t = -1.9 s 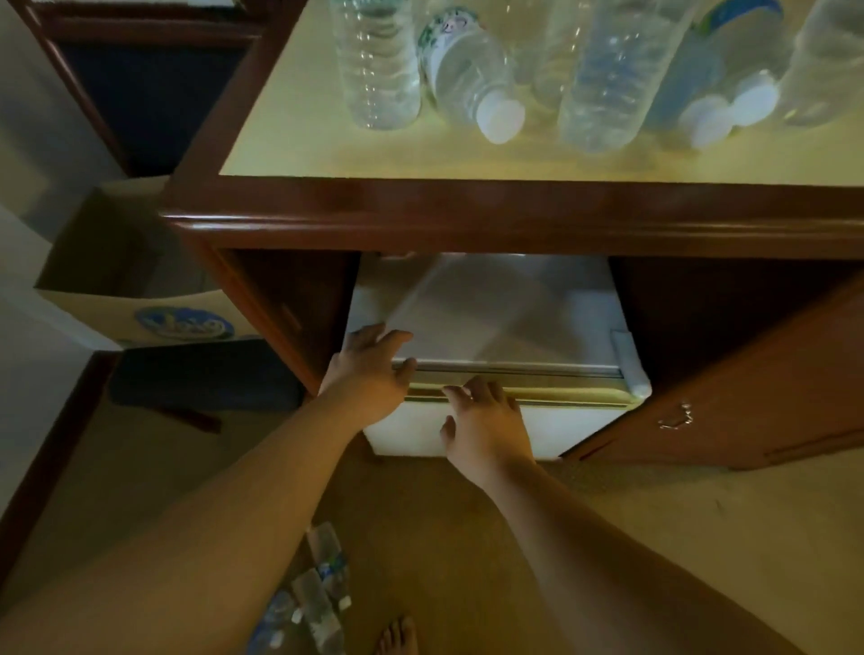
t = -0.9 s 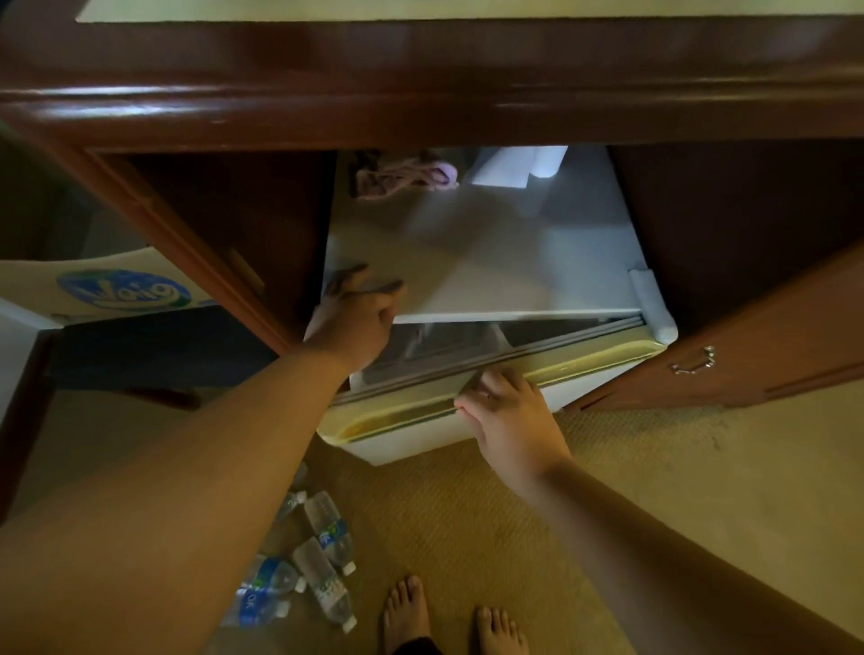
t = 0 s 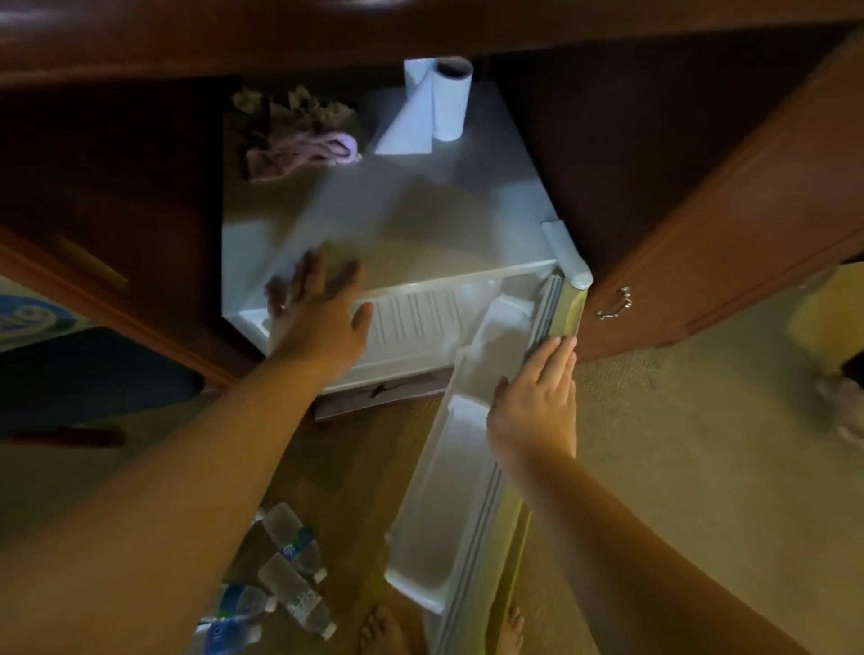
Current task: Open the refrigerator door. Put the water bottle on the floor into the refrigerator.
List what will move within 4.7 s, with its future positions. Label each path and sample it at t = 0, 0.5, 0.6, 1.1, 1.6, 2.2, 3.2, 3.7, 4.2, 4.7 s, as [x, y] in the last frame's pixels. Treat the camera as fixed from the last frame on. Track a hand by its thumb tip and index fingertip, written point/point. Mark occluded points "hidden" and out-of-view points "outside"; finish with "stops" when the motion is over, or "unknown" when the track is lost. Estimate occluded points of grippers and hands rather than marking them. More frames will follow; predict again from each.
mini refrigerator door: [479, 466] [587, 474] [616, 461] [677, 429] [514, 379] stops
water bottle with blue-green label: [293, 540] [293, 540] [293, 540] [293, 540] [293, 540] [293, 540] [287, 545] [308, 511] [362, 396] [420, 307]
water bottle with white floral label: [297, 594] [297, 594] [297, 594] [297, 594] [297, 594] [297, 594] [291, 597] [301, 559] [317, 457] [350, 407]
left hand: [367, 301]/[354, 255] [383, 313]/[356, 264] [384, 313]/[355, 263] [384, 312]/[355, 260] [340, 360]/[303, 303] outside [324, 612]/[303, 627] [286, 552]/[276, 571] [314, 459]/[307, 446] [346, 403]/[346, 385]
right hand: [505, 374]/[561, 343] [564, 383]/[622, 341] [572, 374]/[632, 332] [593, 376]/[645, 309] [524, 382]/[557, 307] [282, 599]/[246, 556] [310, 575]/[302, 576] [302, 509]/[288, 500] [357, 386]/[357, 385] [419, 287]/[422, 287]

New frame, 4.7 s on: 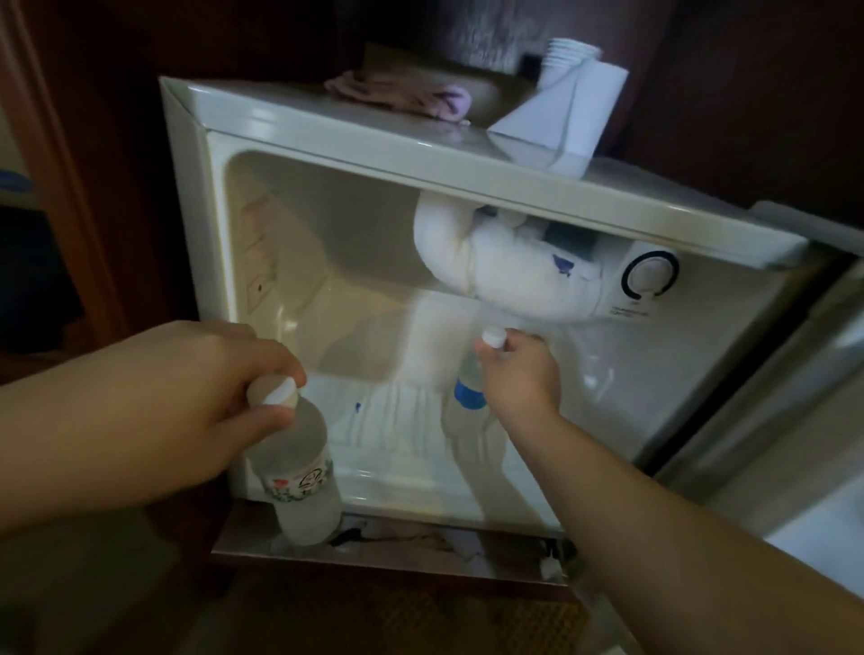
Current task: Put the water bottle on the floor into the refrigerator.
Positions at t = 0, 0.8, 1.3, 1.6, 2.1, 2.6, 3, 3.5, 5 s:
water bottle with blue-green label: [473, 386] [518, 376] [530, 372] stops
water bottle with white floral label: [294, 466] [359, 402] [446, 371] [464, 379] [492, 366] stops
left hand: [294, 439]/[313, 396] [377, 354]/[384, 333] [462, 325]/[455, 306] [483, 326]/[475, 320] [506, 317]/[501, 302] [519, 329]/[492, 314] [510, 359]/[492, 319] [467, 390]/[443, 346] outside
right hand: [486, 338]/[487, 345] [530, 332]/[551, 342] [480, 435]/[498, 407] [447, 517]/[454, 483] [437, 526]/[450, 482] [431, 537]/[452, 505] [434, 523]/[456, 470] [404, 479]/[423, 464] outside

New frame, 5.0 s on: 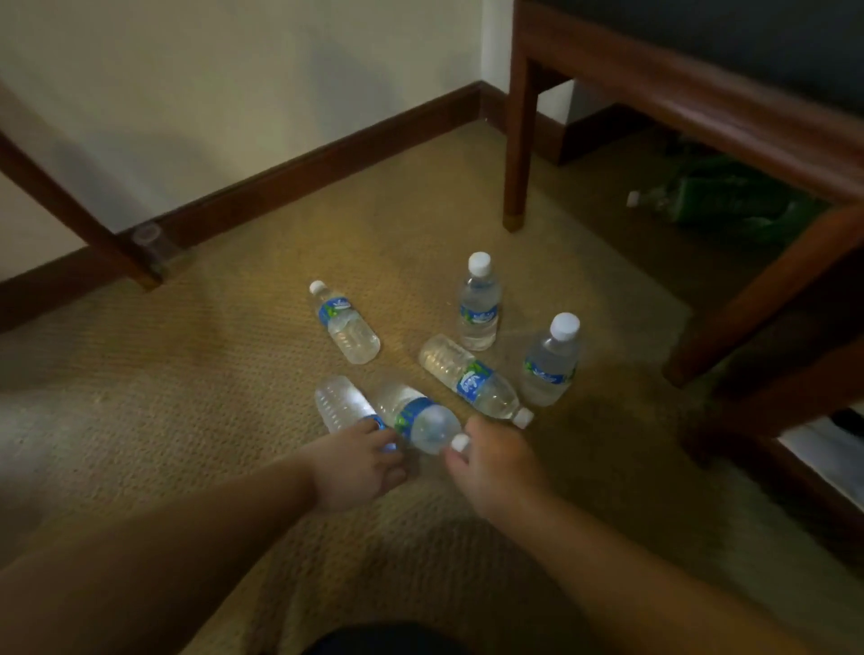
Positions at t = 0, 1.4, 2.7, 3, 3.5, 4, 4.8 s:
water bottle with blue-green label: [416, 416] outside outside outside outside outside outside
water bottle with dark blue label: [354, 415] outside outside outside outside outside outside
left hand: [385, 472]/[382, 471] outside outside outside outside outside outside
right hand: [444, 441]/[461, 436] outside outside outside outside outside outside

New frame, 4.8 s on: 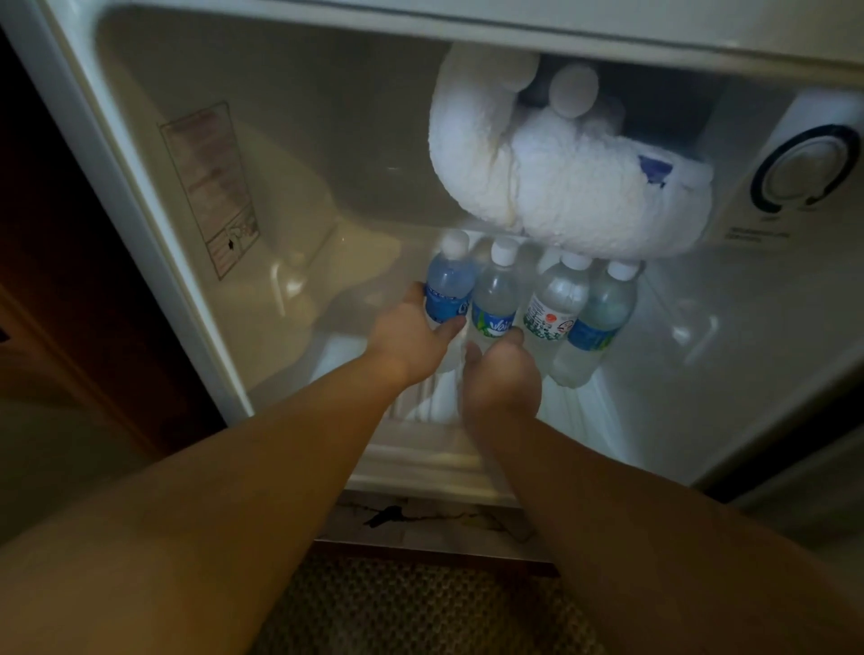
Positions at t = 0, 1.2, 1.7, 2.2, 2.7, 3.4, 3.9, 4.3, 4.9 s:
water bottle with dark blue label: [448, 294] [447, 296] [431, 297] stops
water bottle with blue-green label: hidden hidden [3, 651] [3, 651] outside [380, 430] [391, 313] [395, 311] [393, 304]
water bottle with blue-green label: hidden hidden outside outside outside [205, 516] [300, 393] [296, 412] [339, 349]
left hand: [460, 316]/[430, 293] [455, 325]/[408, 282] outside outside outside [174, 463]/[179, 413] [332, 297]/[308, 310] [328, 303]/[306, 308] [355, 254]/[325, 264]
right hand: [475, 341]/[507, 341] [437, 390]/[450, 397] [111, 571]/[146, 566] outside outside [337, 380]/[342, 346] [381, 256]/[385, 241] [386, 247]/[392, 235] [409, 386]/[407, 365]

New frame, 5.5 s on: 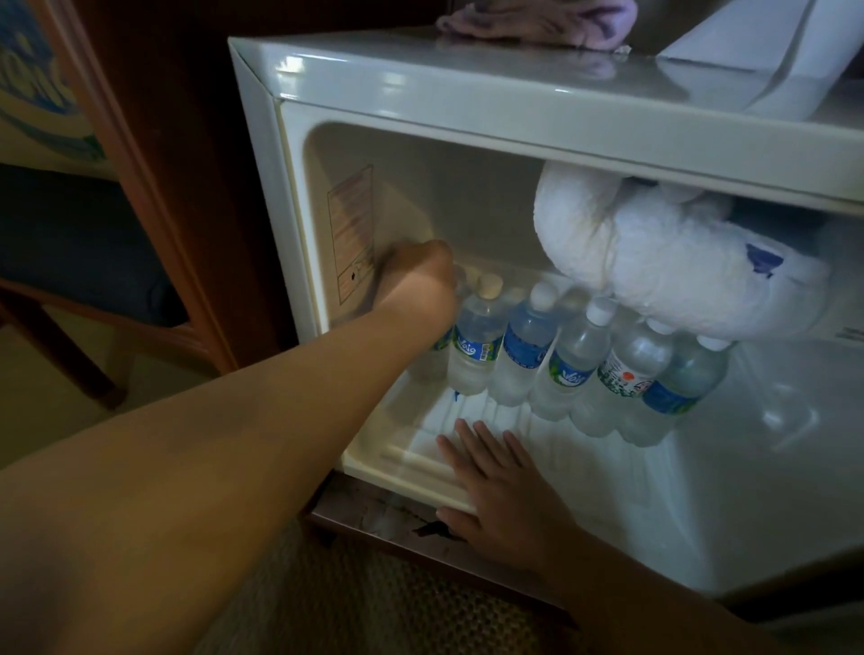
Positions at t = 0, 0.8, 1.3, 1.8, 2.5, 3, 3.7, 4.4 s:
water bottle with blue-green label: [435, 340] [410, 322] stops
water bottle with blue-green label: [22, 535] [22, 535] [22, 535] [0, 550] [43, 572] [468, 514] [402, 374] [417, 341]
water bottle with blue-green label: outside outside outside outside outside [275, 546] [289, 467] [378, 428]
left hand: [443, 275]/[438, 267] [262, 402]/[271, 395] outside outside outside [295, 609]/[309, 450] [326, 492]/[333, 351] [423, 441]/[404, 340]
right hand: [441, 505]/[445, 435] [369, 501]/[394, 497] outside outside outside/[9, 514] [448, 439]/[459, 415] [409, 322]/[421, 304] [467, 323]/[461, 311]

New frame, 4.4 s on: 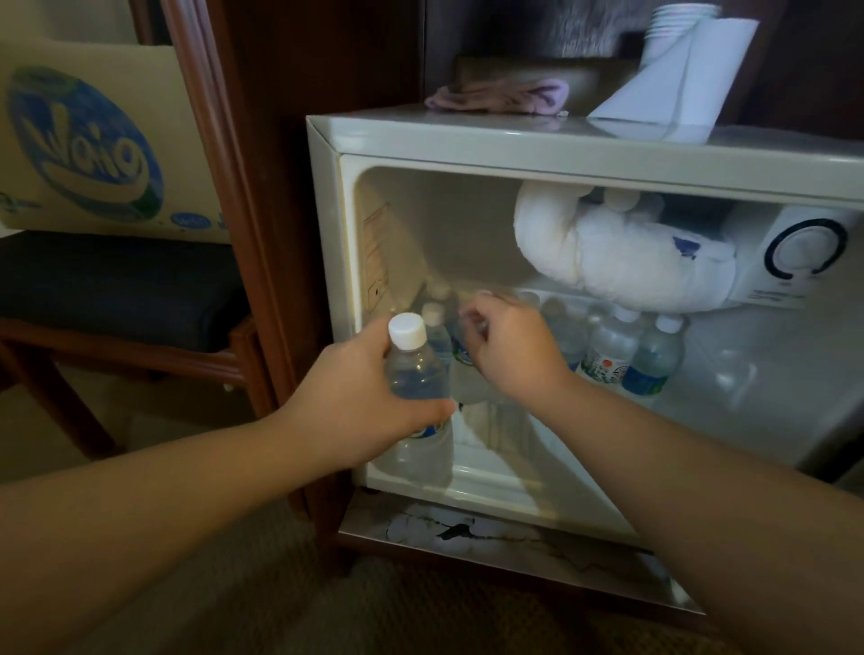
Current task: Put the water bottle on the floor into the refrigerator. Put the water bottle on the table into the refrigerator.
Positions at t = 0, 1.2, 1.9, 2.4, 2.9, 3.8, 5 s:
water bottle with blue-green label: [417, 402] [483, 382] [480, 361] stops
left hand: [456, 406]/[429, 331] [498, 376]/[474, 310] [495, 200]/[461, 235] unknown
right hand: [470, 325]/[464, 317] [548, 581]/[513, 466] [752, 173]/[740, 165] unknown

